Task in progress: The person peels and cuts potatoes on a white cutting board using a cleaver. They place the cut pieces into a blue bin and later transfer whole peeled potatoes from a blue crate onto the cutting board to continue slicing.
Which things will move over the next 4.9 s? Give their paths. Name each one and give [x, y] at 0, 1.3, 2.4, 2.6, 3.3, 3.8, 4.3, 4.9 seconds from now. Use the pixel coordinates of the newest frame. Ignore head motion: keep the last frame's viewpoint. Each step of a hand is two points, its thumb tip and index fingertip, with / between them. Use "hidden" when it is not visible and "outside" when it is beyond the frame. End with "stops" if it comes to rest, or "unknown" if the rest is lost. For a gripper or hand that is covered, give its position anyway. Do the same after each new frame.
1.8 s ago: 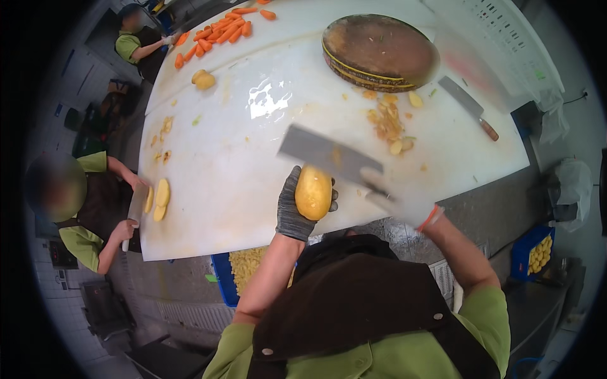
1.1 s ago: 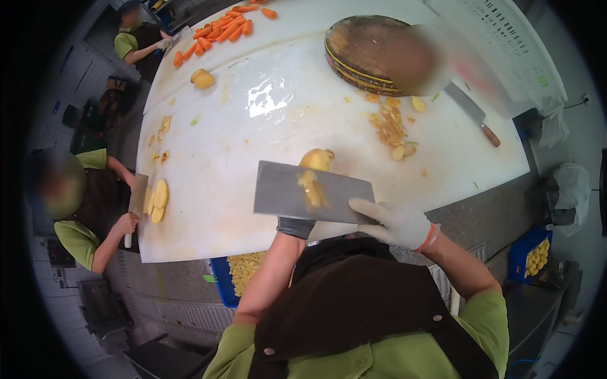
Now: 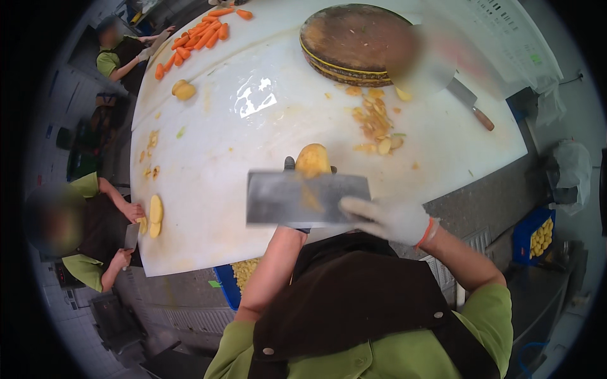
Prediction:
large steel cleaver: [309, 199] [360, 139] [305, 199] [349, 147] [317, 179] [326, 168] [353, 148] [356, 152]
large yellow potato: [313, 163] [316, 174] [308, 166] [307, 185] [307, 204] [309, 199] [308, 193] [304, 184]
left hand: [314, 171]/[321, 162] [297, 158]/[323, 157] [290, 162]/[315, 160] [287, 165]/[313, 161] [295, 169]/[317, 163] [288, 168]/[320, 171] [282, 167]/[319, 166] [276, 177]/[312, 175]
right hand: [362, 224]/[348, 202] [390, 179]/[387, 155] [361, 222]/[351, 198] [380, 185]/[378, 160] [364, 220]/[357, 191] [368, 210]/[364, 182] [382, 194]/[382, 170] [390, 199]/[389, 173]

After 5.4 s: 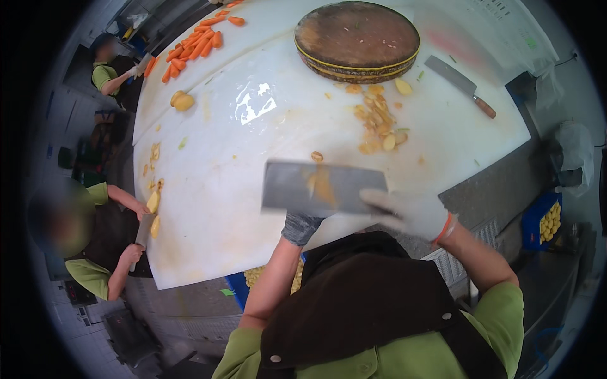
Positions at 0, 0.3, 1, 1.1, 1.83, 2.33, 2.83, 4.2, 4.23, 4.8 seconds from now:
large steel cleaver: [326, 188] [319, 211] [369, 142] [363, 150] [319, 216] [362, 153] [337, 175] [309, 213] [309, 210] [311, 201]
large yellow potato: [311, 181] [313, 177] [297, 186] [297, 190] [316, 185] [313, 189] [308, 194] [302, 174] stops
left hand: [339, 203]/[319, 172] [325, 213]/[322, 184] [302, 191]/[285, 164] [301, 189]/[283, 174] [291, 199]/[313, 191] [330, 213]/[305, 174] [327, 205]/[300, 169] [308, 203]/[292, 173] [311, 204]/[294, 173] [316, 206]/[302, 177]
right hand: [380, 219]/[369, 193] [382, 229]/[368, 204] [397, 195]/[394, 175] [394, 199]/[391, 180] [369, 236]/[356, 217] [399, 192]/[396, 170] [390, 208]/[382, 182] [378, 228]/[361, 201] [377, 227]/[361, 201] [370, 222]/[358, 193]

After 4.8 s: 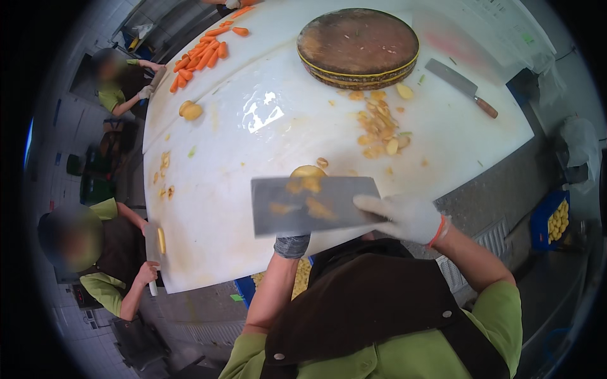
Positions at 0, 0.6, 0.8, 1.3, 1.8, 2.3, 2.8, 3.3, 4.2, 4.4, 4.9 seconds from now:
large steel cleaver: [317, 204] [340, 166] [310, 213] [339, 168] [343, 171] [351, 162] [328, 185] [318, 189] [329, 187] [330, 176] [308, 223]
large yellow potato: [308, 174] [305, 201] [302, 180] [308, 210] [301, 210] [304, 206] [300, 211] [294, 215] [300, 215] [308, 212] [250, 221]
left hand: [323, 210]/[309, 182] [296, 202]/[309, 179] [273, 193]/[297, 184] [280, 198]/[314, 188] [273, 197]/[307, 184] [271, 195]/[313, 184] [270, 198]/[304, 184] [261, 194]/[298, 178] [271, 194]/[302, 184] [281, 192]/[319, 182] [227, 214]/[256, 195]
right hand: [374, 224]/[362, 196] [383, 202]/[378, 178] [371, 224]/[355, 201] [379, 207]/[371, 182] [381, 211]/[375, 185] [381, 205]/[376, 180] [381, 220]/[371, 194] [376, 222]/[367, 196] [382, 218]/[372, 193] [378, 215]/[369, 190] [345, 228]/[342, 222]

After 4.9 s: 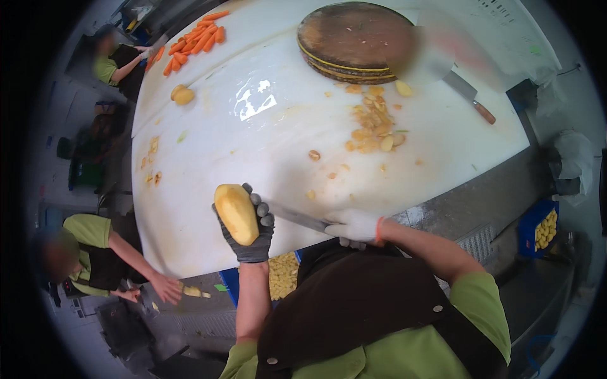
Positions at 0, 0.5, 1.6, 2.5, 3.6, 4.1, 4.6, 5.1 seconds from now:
large steel cleaver: [296, 218] [365, 131] [339, 177] [255, 223] [223, 222] [226, 218] [231, 223] [222, 225]
large yellow potato: [236, 214] [269, 217] [272, 214] [232, 228] [232, 230] [231, 228] [233, 229] [226, 231]
left hand: [213, 206]/[244, 187] [272, 216]/[257, 206] [275, 222]/[255, 196] [237, 234]/[222, 229] [242, 233]/[225, 233] [236, 233]/[224, 231] [237, 233]/[227, 231] [238, 231]/[217, 232]
right hand: [333, 226]/[330, 219] [389, 163]/[384, 144] [368, 212]/[364, 198] [284, 234]/[281, 223] [255, 231]/[261, 228] [255, 230]/[261, 226] [259, 232]/[266, 225] [250, 235]/[257, 227]

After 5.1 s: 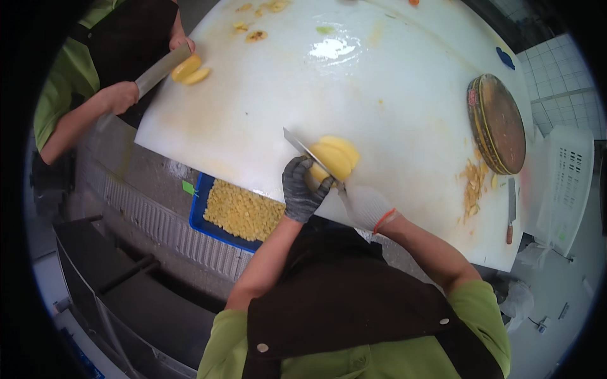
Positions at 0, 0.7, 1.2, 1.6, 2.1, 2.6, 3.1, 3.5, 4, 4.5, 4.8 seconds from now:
large steel cleaver: [312, 157] [343, 177] [336, 168] [317, 167] [357, 163] [342, 169] [325, 168] [320, 169] [406, 152] [372, 175] [365, 182]
large yellow potato: [321, 170] [323, 176] [322, 174] [323, 170] [326, 175] [321, 176] [321, 178] [318, 176] [298, 154] stops
stack of potato slices: [339, 154] [339, 154] [339, 154] [339, 154] [339, 154] [339, 154] [339, 154] [339, 154] [367, 151] [349, 184] [341, 185]
left hand: [330, 179]/[313, 163] [319, 185]/[317, 178] [319, 183]/[317, 178] [319, 184]/[316, 180] [313, 183]/[325, 159] [309, 192]/[304, 179] [311, 189]/[309, 183] [313, 193]/[308, 183] [351, 154]/[357, 125] [323, 204]/[338, 186] [330, 209]/[328, 191]
right hand: [344, 195]/[350, 190] [370, 207]/[376, 205] [366, 201]/[371, 199] [346, 206]/[353, 201] [377, 198]/[381, 194] [370, 202]/[374, 199] [353, 197]/[358, 195] [352, 200]/[357, 192] [413, 187]/[410, 187] [395, 208]/[398, 204] [394, 207]/[396, 204]

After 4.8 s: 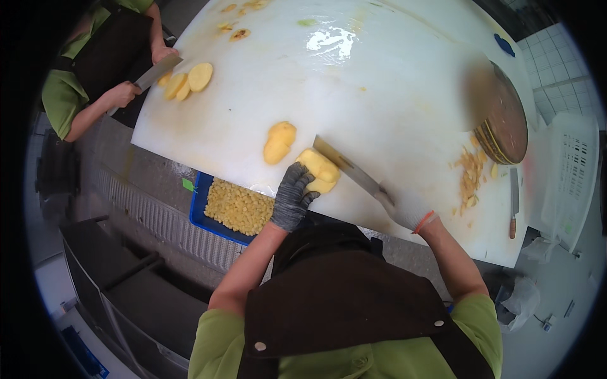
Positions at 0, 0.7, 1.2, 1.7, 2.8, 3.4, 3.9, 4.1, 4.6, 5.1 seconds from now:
large steel cleaver: [348, 168] [343, 163] [333, 178] [326, 168] [319, 182] [355, 155] [351, 152] [338, 150] [339, 158] [359, 148]
stack of potato slices: [319, 171] [314, 173] [312, 179] [312, 177] [316, 177] [318, 178] [331, 164] [331, 166] [325, 166] [332, 155]
left hand: [314, 197]/[311, 178] [320, 198]/[302, 162] [317, 194]/[304, 178] [318, 191]/[306, 179] [317, 195]/[307, 188] [313, 192]/[324, 153] [327, 181]/[314, 162] [324, 181]/[317, 170] [322, 181]/[314, 171] [332, 156]/[326, 144]
right hand: [379, 194]/[382, 190] [373, 193]/[377, 191] [367, 210]/[374, 206] [356, 199]/[363, 197] [350, 211]/[358, 208] [374, 193]/[377, 193] [373, 194]/[378, 192] [360, 187]/[367, 186] [360, 198]/[367, 196] [375, 184]/[380, 183]

